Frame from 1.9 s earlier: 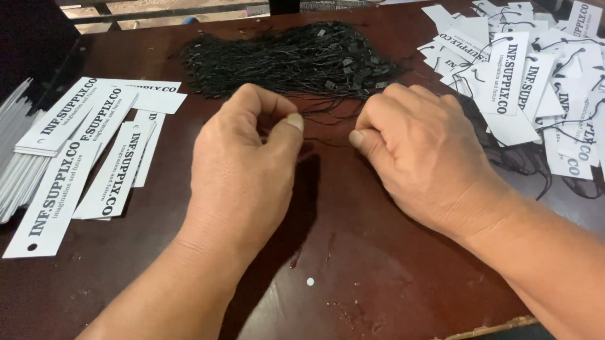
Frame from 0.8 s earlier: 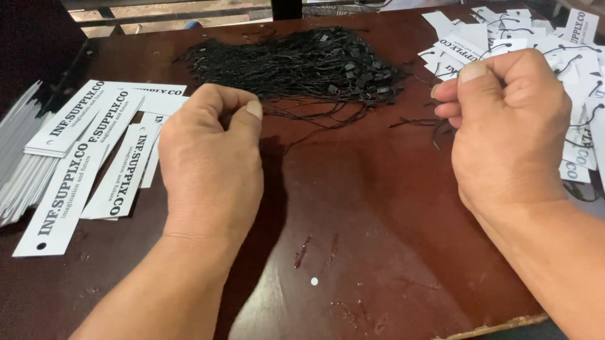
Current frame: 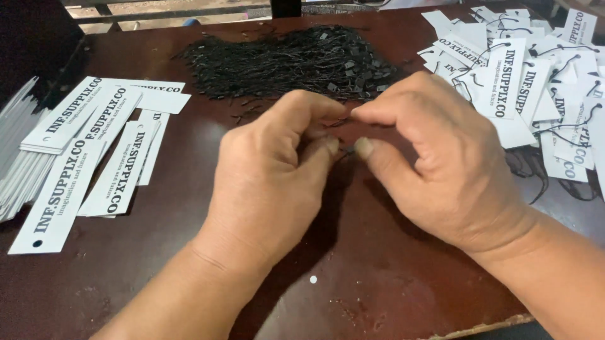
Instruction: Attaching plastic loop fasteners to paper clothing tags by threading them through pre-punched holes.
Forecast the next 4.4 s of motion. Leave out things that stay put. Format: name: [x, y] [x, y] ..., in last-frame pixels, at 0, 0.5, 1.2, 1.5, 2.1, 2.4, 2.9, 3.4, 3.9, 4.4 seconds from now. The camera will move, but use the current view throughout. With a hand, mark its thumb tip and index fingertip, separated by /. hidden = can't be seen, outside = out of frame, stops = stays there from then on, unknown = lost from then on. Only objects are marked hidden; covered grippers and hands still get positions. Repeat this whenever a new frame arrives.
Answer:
black string loop fastener: [347, 150] [347, 164] [348, 164] [349, 164] [351, 161] [356, 147] [373, 141] [381, 139] [364, 148] [363, 150]
white INF.SUPPLY.CO paper tag: [57, 195] [57, 195] [57, 195] [57, 195] [57, 195] [57, 195] [57, 195] [57, 195] [68, 172] [70, 174]
left hand: [325, 143]/[340, 120] [343, 150]/[347, 115] [342, 152]/[351, 136] [340, 152]/[352, 138] [343, 151]/[355, 141] [344, 148]/[353, 139] [345, 150]/[351, 140] [170, 195]/[144, 158] [69, 200]/[35, 191] [83, 189]/[36, 188]
right hand: [366, 135]/[366, 122] [348, 160]/[355, 154] [352, 163]/[360, 163] [351, 162]/[363, 164] [350, 162]/[364, 161] [365, 136]/[373, 146] [400, 116]/[403, 127] [397, 122]/[405, 143] [383, 134]/[393, 153] [385, 136]/[394, 157]

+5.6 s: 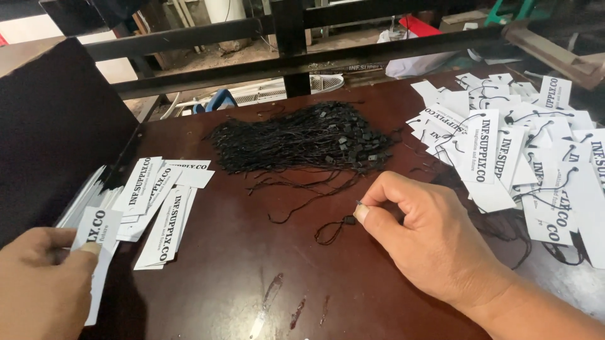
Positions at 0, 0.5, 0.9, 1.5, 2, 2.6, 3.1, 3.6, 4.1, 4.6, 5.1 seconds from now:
black string loop fastener: [346, 221] [344, 220] [344, 221] [367, 245] [368, 241] [366, 242] [362, 246] [362, 245] [365, 238] [361, 212] [355, 206]
white INF.SUPPLY.CO paper tag: [92, 263] [164, 246] [258, 220] [336, 234] [327, 200] [337, 246] [337, 256] [334, 253] [347, 251] stops
left hand: [92, 246]/[87, 237] [167, 239]/[150, 216] [258, 212]/[253, 219] [317, 226]/[324, 201] [306, 170]/[309, 177] [339, 208]/[353, 204] [339, 223]/[357, 206] [332, 230]/[357, 201] [349, 194]/[355, 204] [352, 191]/[353, 206] [351, 191]/[350, 209]
right hand: [364, 209]/[374, 227] [363, 208]/[373, 227] [361, 204]/[372, 223] [357, 209]/[366, 221] [372, 193]/[376, 206] [366, 194]/[371, 206] [359, 202]/[364, 209] [353, 203]/[359, 209] [359, 198]/[364, 206] [362, 195]/[371, 208] [356, 194]/[369, 213]

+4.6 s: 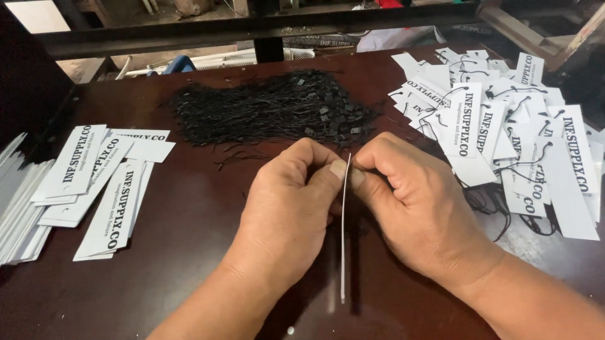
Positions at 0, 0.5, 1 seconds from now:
right hand: [353, 170]/[363, 184] [349, 168]/[361, 190] [359, 199]/[358, 195]

